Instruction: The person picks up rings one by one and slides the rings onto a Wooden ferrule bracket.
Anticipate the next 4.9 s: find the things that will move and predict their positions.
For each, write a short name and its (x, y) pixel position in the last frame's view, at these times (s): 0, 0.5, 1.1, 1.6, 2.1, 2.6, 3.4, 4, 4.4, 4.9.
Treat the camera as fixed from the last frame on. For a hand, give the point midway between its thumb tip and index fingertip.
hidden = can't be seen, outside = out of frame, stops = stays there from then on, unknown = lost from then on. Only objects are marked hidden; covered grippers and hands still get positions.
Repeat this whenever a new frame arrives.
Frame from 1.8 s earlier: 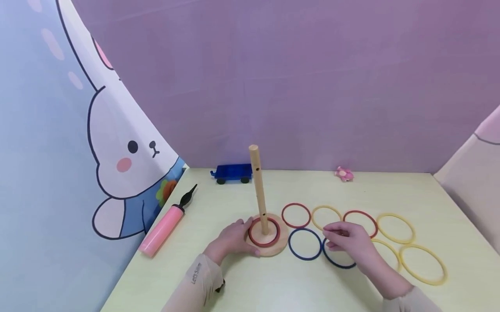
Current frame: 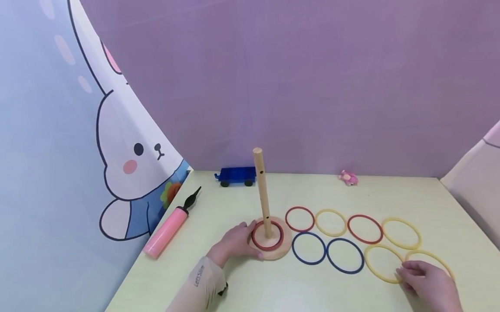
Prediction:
yellow plastic ring: (384, 263) (385, 264) (382, 264) (380, 272) (378, 274) (371, 270) (345, 256) (316, 253) (300, 252) (284, 248)
right hand: (398, 269) (401, 270) (400, 271) (397, 272) (392, 273) (387, 266) (360, 251) (328, 246) (311, 245) (296, 240)

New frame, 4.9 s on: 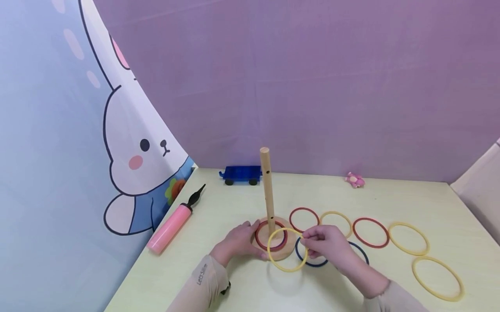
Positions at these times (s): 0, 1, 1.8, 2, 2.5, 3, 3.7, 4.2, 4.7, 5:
yellow plastic ring: (287, 250) (271, 238) (267, 213) (268, 204) (271, 187) (268, 170) (272, 164) (273, 182) (274, 197) (274, 205)
right hand: (300, 241) (285, 228) (284, 203) (285, 194) (288, 177) (287, 162) (291, 159) (290, 176) (290, 192) (289, 199)

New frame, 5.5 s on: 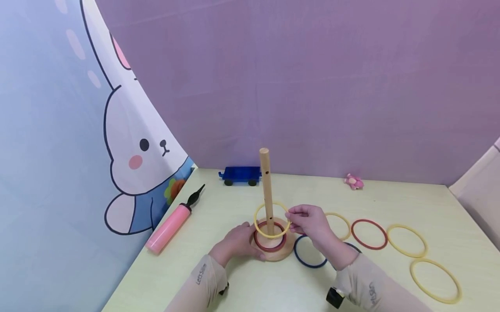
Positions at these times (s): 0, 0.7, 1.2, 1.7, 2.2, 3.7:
yellow plastic ring: (273, 220) (272, 234) stops
right hand: (286, 215) (284, 230) (282, 230) (285, 229) (290, 227) (375, 250)

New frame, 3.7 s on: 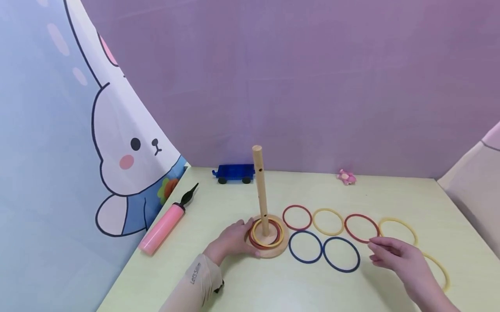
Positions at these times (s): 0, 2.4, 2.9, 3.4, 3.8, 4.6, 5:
yellow plastic ring: (426, 272) hidden hidden (403, 267) (382, 255) (334, 243) (316, 241)

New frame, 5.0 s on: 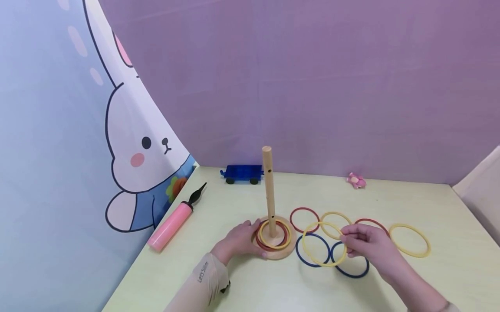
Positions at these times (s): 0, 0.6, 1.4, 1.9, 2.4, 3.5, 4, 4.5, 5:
yellow plastic ring: (324, 244) (297, 240) (270, 224) (265, 199) (264, 178) (271, 169) (272, 181) (272, 195) (272, 214)
right hand: (340, 236) (311, 230) (286, 213) (283, 190) (284, 172) (289, 164) (289, 176) (288, 192) (287, 211)

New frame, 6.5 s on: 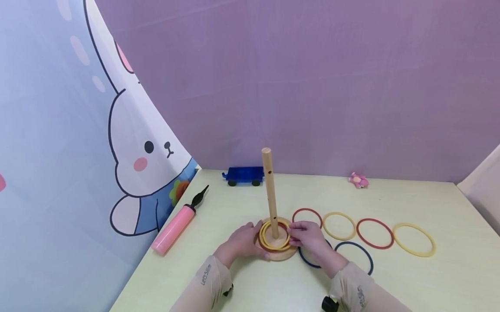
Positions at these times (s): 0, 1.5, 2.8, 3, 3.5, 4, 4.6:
blue plastic ring: (354, 260) (354, 260) (354, 260) (353, 261) (358, 272) (358, 272) (350, 263)
right hand: (287, 230) (343, 240) (372, 266) (371, 267) (374, 270) (373, 270) (365, 258)

